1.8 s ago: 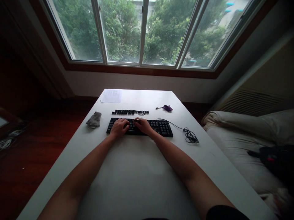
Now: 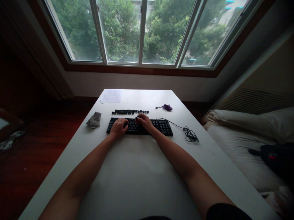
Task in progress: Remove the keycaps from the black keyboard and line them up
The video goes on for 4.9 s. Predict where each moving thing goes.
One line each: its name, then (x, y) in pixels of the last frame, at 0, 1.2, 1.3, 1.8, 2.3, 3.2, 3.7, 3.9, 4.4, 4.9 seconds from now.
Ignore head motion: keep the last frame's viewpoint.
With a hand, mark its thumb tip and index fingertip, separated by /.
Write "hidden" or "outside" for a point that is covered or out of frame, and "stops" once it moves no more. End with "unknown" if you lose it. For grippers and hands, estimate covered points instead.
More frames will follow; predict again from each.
right hand: (137, 118)/(138, 117) (139, 121)/(141, 118) (139, 121)/(140, 118) (137, 119)/(136, 119) (134, 124)/(133, 121) (134, 126)/(132, 122) stops

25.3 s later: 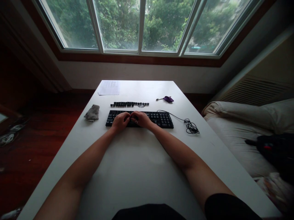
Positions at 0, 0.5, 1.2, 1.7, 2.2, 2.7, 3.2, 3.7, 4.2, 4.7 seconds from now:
small red keycap puller: (131, 116) (131, 116) (132, 115) (132, 115) (131, 115) (136, 108) (137, 105) (138, 105) (140, 105) (143, 106)
black keycap: hidden hidden (132, 117) (131, 117) (131, 116) (134, 108) (135, 106) stops
thin wire loop: (141, 106) (141, 106) (141, 106) (141, 106) (141, 106) hidden hidden hidden hidden (153, 104)
right hand: (133, 119)/(131, 117) (133, 119)/(131, 117) (133, 119)/(131, 115) (134, 119)/(132, 116) (133, 119)/(132, 116) (137, 110)/(136, 108) (137, 107)/(137, 105) (136, 106)/(136, 104) (138, 104)/(136, 104) (149, 100)/(141, 104)

